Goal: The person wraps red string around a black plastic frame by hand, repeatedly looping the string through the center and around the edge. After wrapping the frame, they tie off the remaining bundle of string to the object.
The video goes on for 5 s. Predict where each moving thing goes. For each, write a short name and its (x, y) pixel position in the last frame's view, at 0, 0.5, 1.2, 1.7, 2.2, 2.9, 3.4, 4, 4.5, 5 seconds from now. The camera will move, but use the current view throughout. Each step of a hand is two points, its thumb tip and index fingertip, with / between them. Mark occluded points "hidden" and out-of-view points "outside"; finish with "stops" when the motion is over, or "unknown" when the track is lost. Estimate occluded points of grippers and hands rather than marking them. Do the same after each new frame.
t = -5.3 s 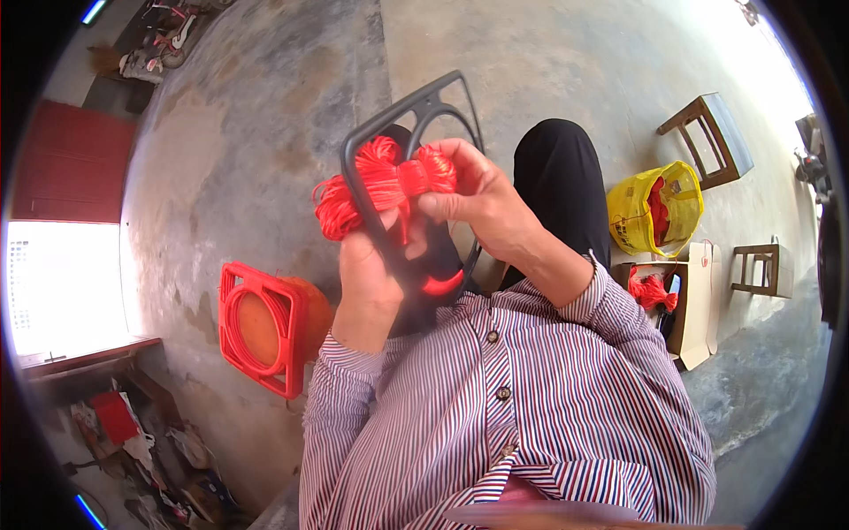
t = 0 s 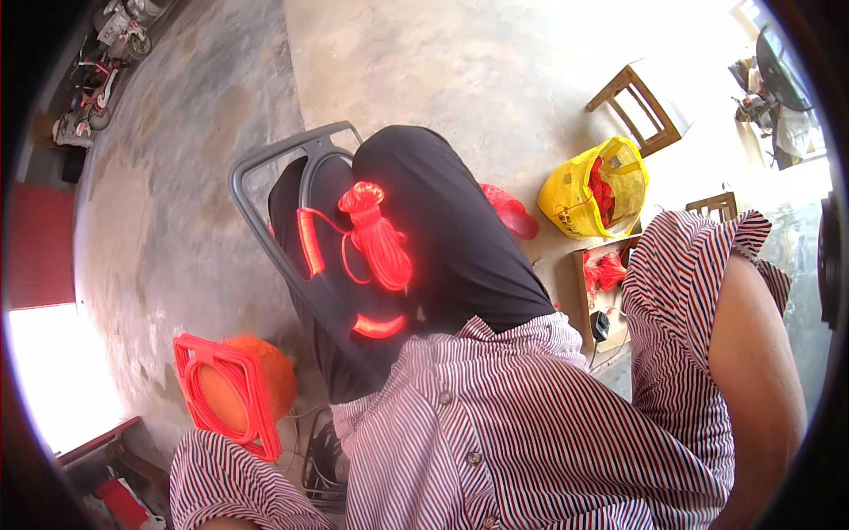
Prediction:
black plastic frame: (318, 245) (318, 245) (318, 245) (329, 235) (274, 256) (357, 258) (302, 255) (300, 258) (278, 268) (368, 251)
red string bundle: (377, 238) (377, 238) (377, 238) (382, 234) (426, 241) (304, 244) (304, 264) (382, 177) (451, 219) (313, 274)

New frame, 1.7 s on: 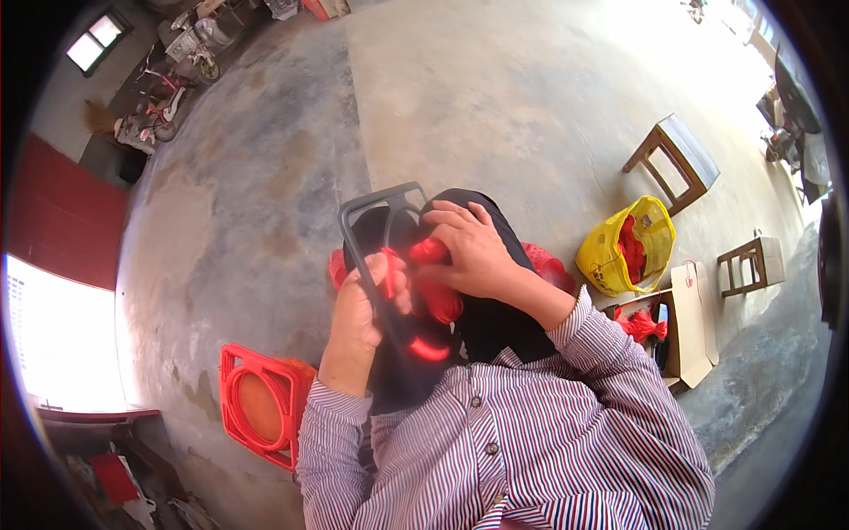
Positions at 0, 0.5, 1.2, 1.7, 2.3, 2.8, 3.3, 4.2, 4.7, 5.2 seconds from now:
black plastic frame: (395, 272) (354, 279) (422, 287) (376, 281) (374, 283) (353, 289) (430, 281) (371, 289) (354, 292) (377, 279)
red string bundle: (435, 281) (473, 287) (370, 278) (365, 296) (442, 230) (496, 272) (373, 305) (471, 206) (532, 238) (420, 285)
left hand: (375, 254)/(396, 264) (310, 310)/(353, 321) (332, 335)/(397, 315) (351, 333)/(359, 308) (324, 325)/(350, 292) (310, 332)/(332, 325) (360, 324)/(406, 297) (314, 333)/(354, 280) (312, 308)/(344, 316) (358, 331)/(380, 297)
right hand: (428, 273)/(435, 239) (455, 277)/(434, 261) (337, 284)/(315, 296) (392, 293)/(375, 264) (471, 216)/(460, 187) (458, 255)/(458, 248) (354, 284)/(339, 277) (506, 181)/(469, 142) (516, 197)/(498, 231) (401, 283)/(414, 255)

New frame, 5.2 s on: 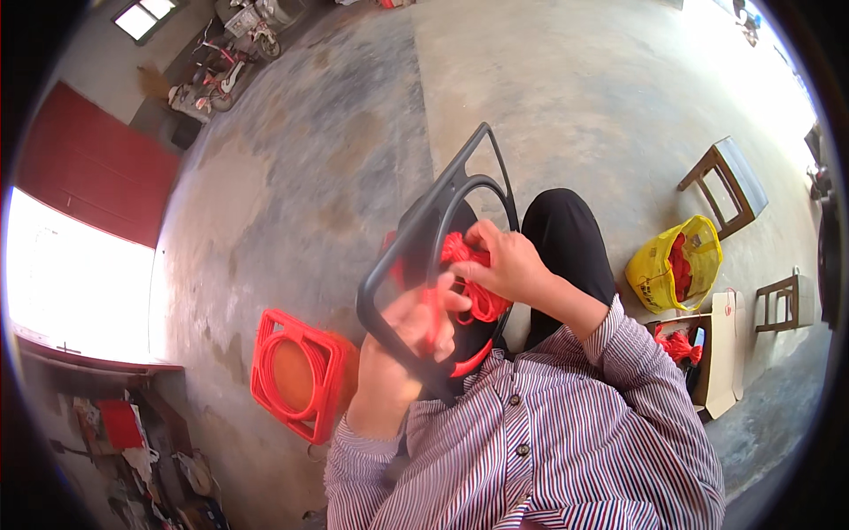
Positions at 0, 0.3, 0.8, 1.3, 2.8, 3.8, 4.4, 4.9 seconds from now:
black plastic frame: (440, 258) (494, 261) (500, 266) (451, 260) (452, 258) (498, 263) (443, 260) (431, 263)
red string bundle: (472, 276) (457, 295) (454, 317) (444, 266) (412, 279) (444, 296) (397, 279) (530, 255)
left hand: (419, 305)/(444, 276) (425, 310)/(477, 295) (430, 314)/(450, 292) (419, 303)/(436, 274) (421, 296)/(437, 270) (421, 293)/(482, 302) (391, 307)/(424, 263) (382, 288)/(415, 271)
right hand: (460, 267)/(475, 241) (449, 278)/(428, 282) (475, 290)/(431, 272) (480, 292)/(467, 240) (479, 277)/(462, 233) (455, 260)/(444, 267) (466, 296)/(451, 255) (546, 213)/(526, 200)

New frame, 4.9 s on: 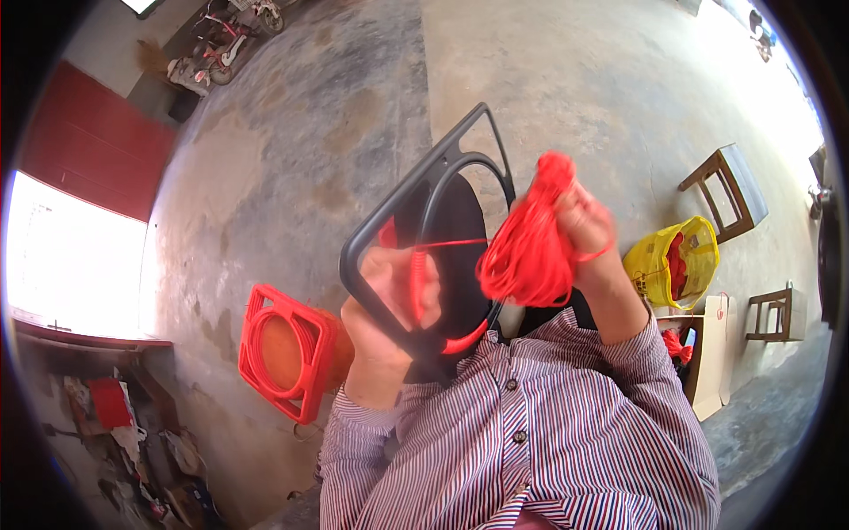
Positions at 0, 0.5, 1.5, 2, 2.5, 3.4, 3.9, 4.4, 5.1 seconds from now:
black plastic frame: (430, 241) (462, 239) (436, 239) (404, 248) (405, 253) (472, 243) (438, 241) (412, 246) (415, 242)
red string bundle: (533, 238) (453, 228) (465, 221) (594, 147) (557, 252) (431, 273) (470, 228) (537, 248) (524, 258)
left hand: (377, 265)/(412, 248) (431, 264)/(460, 248) (401, 272)/(415, 240) (345, 276)/(367, 258) (349, 264)/(383, 281) (404, 270)/(457, 263) (403, 270)/(422, 239) (358, 266)/(392, 265) (363, 260)/(414, 274)
right hand: (552, 197)/(532, 182) (450, 198)/(440, 197) (518, 217)/(510, 177) (639, 136)/(619, 129) (545, 210)/(536, 214) (448, 229)/(429, 227) (526, 226)/(512, 176) (526, 227)/(522, 227) (507, 237)/(517, 232)

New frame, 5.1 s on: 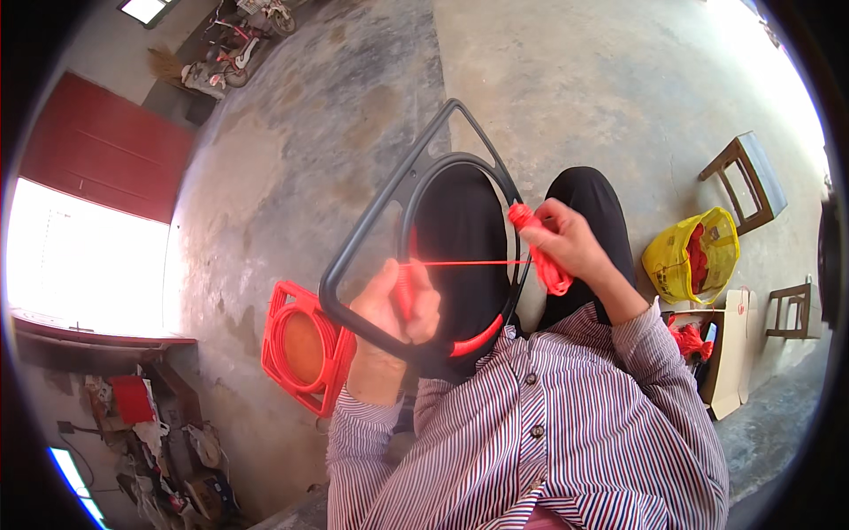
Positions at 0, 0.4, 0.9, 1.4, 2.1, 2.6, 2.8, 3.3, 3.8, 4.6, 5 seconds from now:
black plastic frame: (430, 238) (462, 229) (519, 245) (482, 230) (439, 239) (453, 233) (494, 232) (451, 234) (429, 237) (495, 229) (454, 228)
red string bundle: (541, 252) (495, 264) (490, 292) (443, 266) (592, 185) (480, 259) (446, 239) (418, 243) (563, 212) (452, 269) (437, 251)
left hand: (379, 257)/(428, 269) (431, 287)/(459, 257) (464, 283)/(485, 273) (424, 289)/(464, 260) (394, 282)/(412, 242) (415, 262)/(455, 245) (428, 268)/(481, 255) (429, 271)/(435, 241) (379, 263)/(396, 246) (419, 264)/(468, 251) (420, 260)/(433, 235)
right hand: (524, 231)/(535, 226) (473, 244)/(481, 224) (474, 298)/(463, 296) (461, 226)/(452, 212) (633, 129)/(579, 121) (454, 231)/(461, 225) (451, 204)/(445, 212) (480, 294)/(460, 232) (573, 178)/(557, 159) (462, 227)/(439, 204) (472, 308)/(465, 242)

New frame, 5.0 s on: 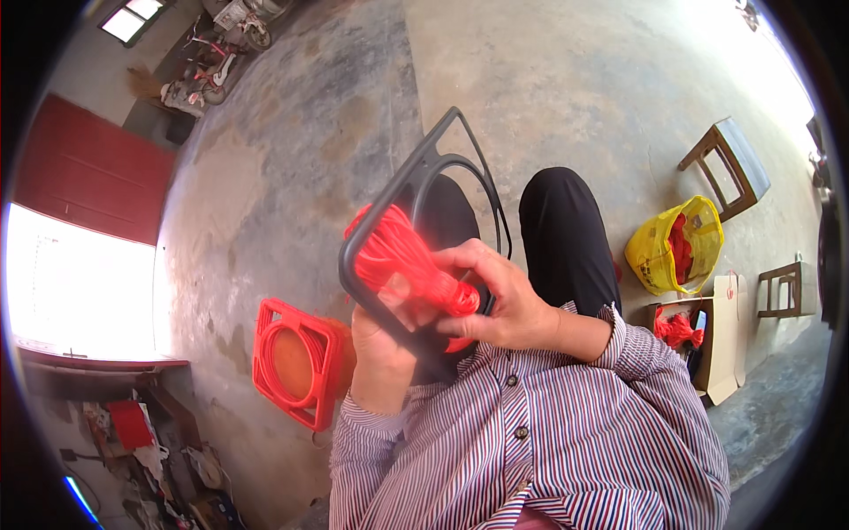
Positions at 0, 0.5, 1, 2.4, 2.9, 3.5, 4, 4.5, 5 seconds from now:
black plastic frame: (424, 238) (412, 241) (444, 235) (399, 246) (411, 246) (416, 241) (410, 242) (489, 245) (427, 244)
red string bundle: (409, 262) (534, 201) (446, 227) (497, 262) (526, 245) (510, 271) (513, 247) (426, 242) (409, 263)
left hand: (392, 272)/(405, 246) (381, 284)/(398, 245) (414, 277)/(444, 251) (349, 263)/(387, 263) (369, 264)/(408, 286) (374, 256)/(421, 260) (373, 256)/(413, 278) (419, 271)/(478, 267) (407, 286)/(411, 239)
right hand: (448, 316)/(435, 251) (567, 147)/(536, 135) (435, 195)/(421, 188) (495, 231)/(481, 224) (555, 180)/(514, 201) (519, 218)/(492, 244) (518, 204)/(497, 226) (438, 214)/(396, 230) (471, 317)/(442, 261)

